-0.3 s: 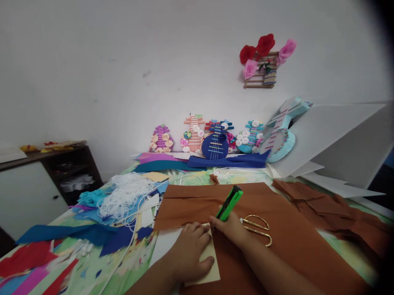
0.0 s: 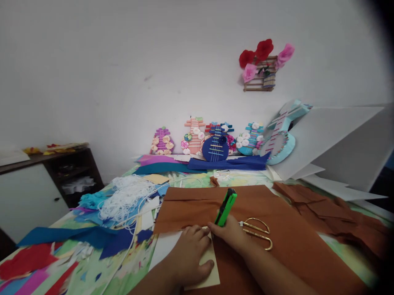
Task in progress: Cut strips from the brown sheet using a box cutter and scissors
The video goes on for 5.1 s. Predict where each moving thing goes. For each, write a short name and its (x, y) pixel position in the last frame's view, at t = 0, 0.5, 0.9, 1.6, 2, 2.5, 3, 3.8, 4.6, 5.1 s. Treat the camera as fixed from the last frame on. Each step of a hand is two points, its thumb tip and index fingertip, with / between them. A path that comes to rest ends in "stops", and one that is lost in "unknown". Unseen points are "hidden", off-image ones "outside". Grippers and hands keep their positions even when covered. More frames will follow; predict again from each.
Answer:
green box cutter: (225, 211) (226, 208) (228, 208) (225, 209) (224, 210) (222, 220) (239, 231) (244, 236) (241, 232) (244, 229)
right hand: (209, 224)/(217, 227) (211, 223)/(218, 227) (211, 221)/(220, 227) (210, 224)/(218, 230) (210, 226)/(218, 231) (210, 236)/(218, 236) (215, 242)/(223, 241) (216, 241)/(223, 241) (217, 238)/(225, 240) (217, 237)/(226, 238)

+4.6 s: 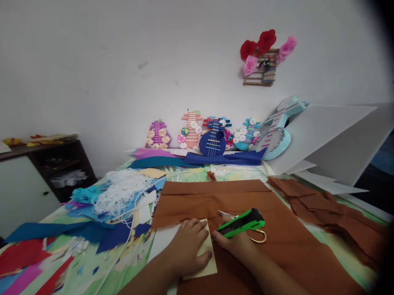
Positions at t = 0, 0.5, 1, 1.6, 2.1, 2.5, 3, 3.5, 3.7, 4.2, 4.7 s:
right hand: (215, 230)/(223, 232) (215, 229)/(224, 230) (214, 232)/(224, 232) (214, 231)/(224, 232) (213, 231)/(224, 231) (213, 236)/(223, 236) (213, 239)/(223, 236) (215, 237)/(224, 234) (216, 234)/(226, 233) (212, 241)/(223, 238) (214, 233)/(224, 233)

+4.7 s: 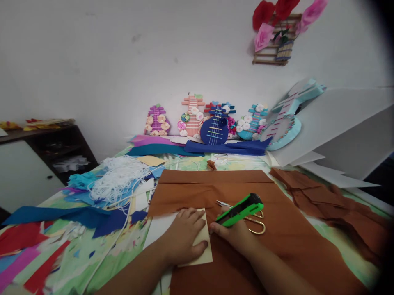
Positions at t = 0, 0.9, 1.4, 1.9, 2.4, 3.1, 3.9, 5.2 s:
green box cutter: (237, 213) (234, 215) (234, 213) (236, 214) (233, 217) (234, 214) (234, 224) (238, 212)
right hand: (211, 224)/(222, 224) (209, 231)/(222, 228) (212, 231)/(223, 230) (212, 230)/(223, 229) (210, 233)/(222, 232) (211, 233)/(224, 231) (211, 240)/(221, 239) (219, 234)/(227, 229)

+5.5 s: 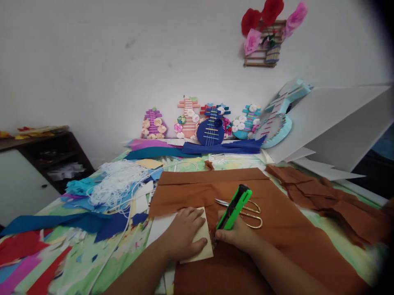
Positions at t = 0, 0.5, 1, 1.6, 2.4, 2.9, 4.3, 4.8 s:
green box cutter: (233, 211) (232, 216) (232, 214) (228, 212) (222, 216) (222, 215) (233, 193) (248, 193)
pale yellow card: (199, 234) (199, 234) (199, 234) (199, 234) (199, 234) (199, 234) (190, 239) (183, 234)
left hand: (205, 242)/(206, 223) (207, 241)/(206, 223) (207, 240)/(206, 223) (205, 242)/(206, 224) (207, 245)/(204, 228) (205, 245)/(207, 230) (197, 241)/(195, 239) outside/(211, 283)
right hand: (215, 236)/(224, 228) (210, 238)/(224, 235) (209, 238)/(222, 232) (210, 240)/(223, 234) (210, 244)/(221, 241) (211, 243)/(222, 238) (229, 204)/(239, 213) (248, 209)/(253, 205)

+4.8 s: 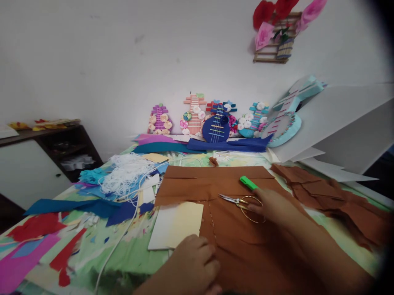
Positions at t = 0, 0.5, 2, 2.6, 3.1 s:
green box cutter: (254, 188) (262, 200) stops
gold-handled scissors: (244, 205) (249, 213) (295, 271) (231, 227) (217, 222)
left hand: (222, 288)/(214, 271) (227, 287)/(227, 279) (201, 222)/(207, 221) (208, 269)/(211, 250) (209, 277)/(211, 254)
right hand: (252, 206)/(256, 202) (249, 212)/(260, 221) (254, 225)/(253, 218) (240, 187)/(227, 194) (218, 183)/(217, 196)

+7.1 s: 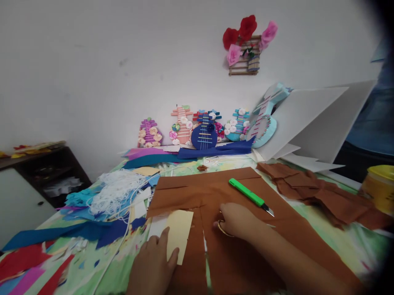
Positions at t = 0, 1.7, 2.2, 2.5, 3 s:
gold-handled scissors: (229, 225) (238, 210) stops
pale yellow card: (177, 234) (122, 253) stops
left hand: (170, 247)/(167, 228) (173, 258)/(166, 232) (210, 255)/(198, 218) (213, 260)/(199, 221) (212, 257)/(199, 224)

